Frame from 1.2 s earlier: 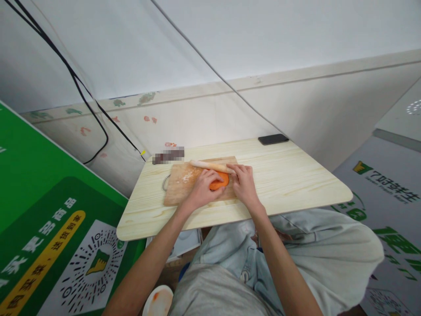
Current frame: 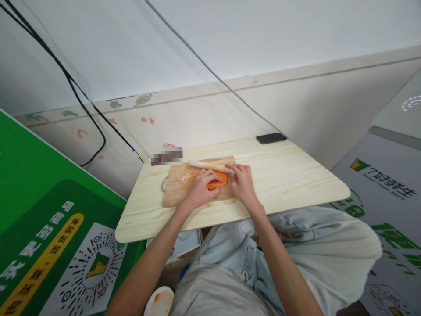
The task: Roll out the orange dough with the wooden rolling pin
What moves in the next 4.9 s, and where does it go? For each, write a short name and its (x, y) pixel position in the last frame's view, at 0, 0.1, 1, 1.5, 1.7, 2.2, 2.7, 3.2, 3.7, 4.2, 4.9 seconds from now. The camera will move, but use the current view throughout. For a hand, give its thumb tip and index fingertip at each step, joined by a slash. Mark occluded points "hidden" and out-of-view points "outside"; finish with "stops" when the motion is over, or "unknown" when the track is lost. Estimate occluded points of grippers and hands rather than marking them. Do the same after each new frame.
wooden rolling pin: (213, 167) (213, 167) (212, 167) (213, 167) (212, 167) (213, 167) (212, 167) (213, 170) (206, 175) (209, 178) (213, 181)
left hand: (217, 186)/(222, 184) (217, 186)/(222, 183) (220, 184)/(220, 188) (219, 185)/(220, 189) (220, 184)/(221, 184) (217, 186)/(221, 185) (218, 185)/(220, 187) (201, 169)/(204, 171) (194, 171)/(200, 169) (202, 166)/(205, 160) (203, 172)/(204, 163)
right hand: (233, 174)/(223, 165) (233, 174)/(223, 165) (234, 174)/(223, 165) (234, 174)/(224, 165) (233, 174)/(224, 165) (233, 174)/(224, 165) (231, 172)/(223, 166) (225, 162)/(221, 163) (210, 165)/(210, 159) (211, 168)/(212, 157) (220, 170)/(223, 163)

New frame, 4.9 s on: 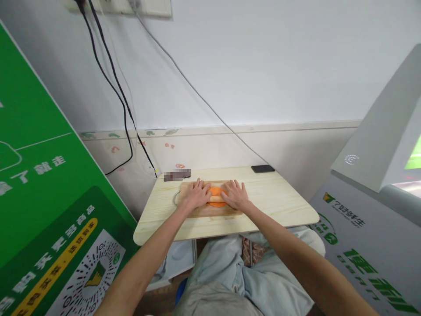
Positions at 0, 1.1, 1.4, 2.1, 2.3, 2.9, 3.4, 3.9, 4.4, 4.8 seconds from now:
left hand: (209, 191)/(209, 184) (204, 195)/(204, 190) (205, 190)/(202, 184) (209, 176)/(207, 169) (210, 178)/(207, 170) (213, 190)/(210, 180) (213, 190)/(210, 180) (214, 179)/(212, 170) (210, 177)/(208, 176) (212, 180)/(211, 180)
right hand: (222, 191)/(224, 185) (226, 197)/(228, 190) (224, 193)/(228, 184) (222, 177)/(227, 170) (222, 177)/(227, 171) (222, 189)/(227, 179) (222, 190)/(226, 180) (221, 179)/(226, 169) (223, 175)/(225, 174) (223, 178)/(224, 180)

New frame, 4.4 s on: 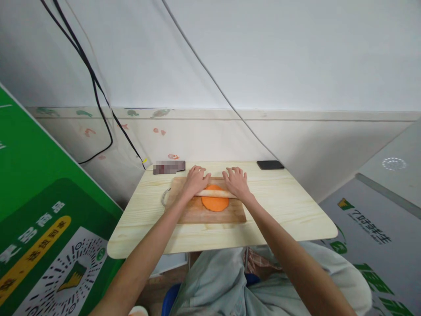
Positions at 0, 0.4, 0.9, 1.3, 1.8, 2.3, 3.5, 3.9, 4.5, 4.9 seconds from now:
left hand: (209, 173)/(206, 170) (210, 176)/(209, 176) (209, 177)/(209, 177) (209, 176)/(208, 179) (210, 177)/(209, 180) (209, 177)/(209, 180) (206, 179)/(208, 182) (206, 181)/(207, 182) (207, 183)/(204, 184) (209, 184)/(206, 184)
right hand: (224, 172)/(226, 170) (224, 175)/(224, 178) (222, 176)/(222, 179) (223, 176)/(222, 179) (223, 175)/(223, 179) (224, 176)/(223, 180) (224, 181)/(224, 181) (223, 182)/(223, 181) (226, 185)/(228, 178) (226, 185)/(229, 177)

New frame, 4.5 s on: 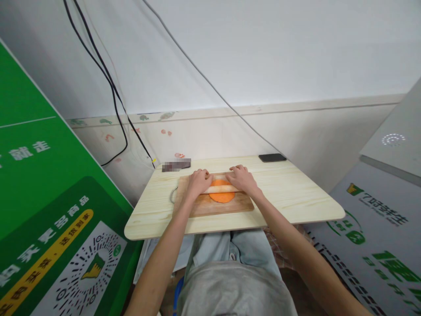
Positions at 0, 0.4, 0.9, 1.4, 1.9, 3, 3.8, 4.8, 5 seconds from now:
left hand: (211, 174)/(209, 176) (212, 175)/(210, 176) (215, 182)/(213, 175) (215, 181)/(214, 177) (211, 167)/(212, 169) (214, 181)/(212, 180) (212, 174)/(209, 174) stops
right hand: (228, 175)/(230, 169) (228, 174)/(231, 169) (234, 182)/(233, 169) (233, 182)/(232, 173) (229, 169)/(231, 165) (234, 180)/(233, 175) (231, 173)/(232, 174) stops

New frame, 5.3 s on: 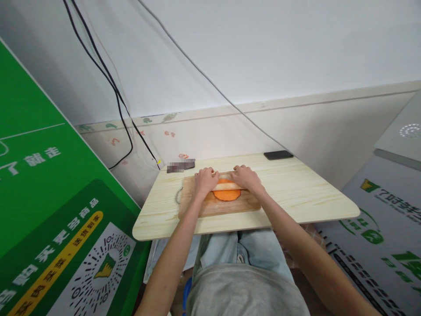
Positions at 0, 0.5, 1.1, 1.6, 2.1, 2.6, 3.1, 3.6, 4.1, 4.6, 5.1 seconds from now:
right hand: (233, 172)/(234, 170) (234, 174)/(236, 174) (235, 173)/(237, 172) (236, 176)/(237, 174) (235, 180)/(236, 177) (234, 175)/(235, 173) (232, 186)/(235, 178) (233, 175)/(236, 172) (229, 192)/(234, 180) (235, 182)/(233, 177) (239, 191)/(241, 181)

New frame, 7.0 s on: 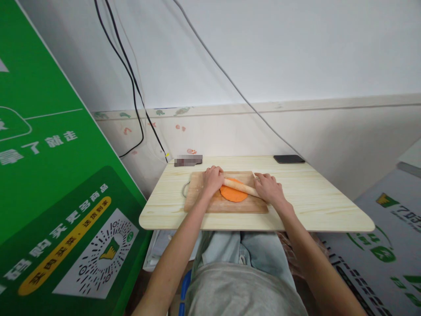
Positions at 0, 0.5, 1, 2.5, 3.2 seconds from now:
wooden rolling pin: (236, 185) (235, 188) (235, 184) (231, 177) (229, 178)
right hand: (256, 179)/(254, 174) (252, 186)/(250, 178) (254, 176)/(249, 172) (237, 179)/(232, 175) (236, 199)/(224, 179)

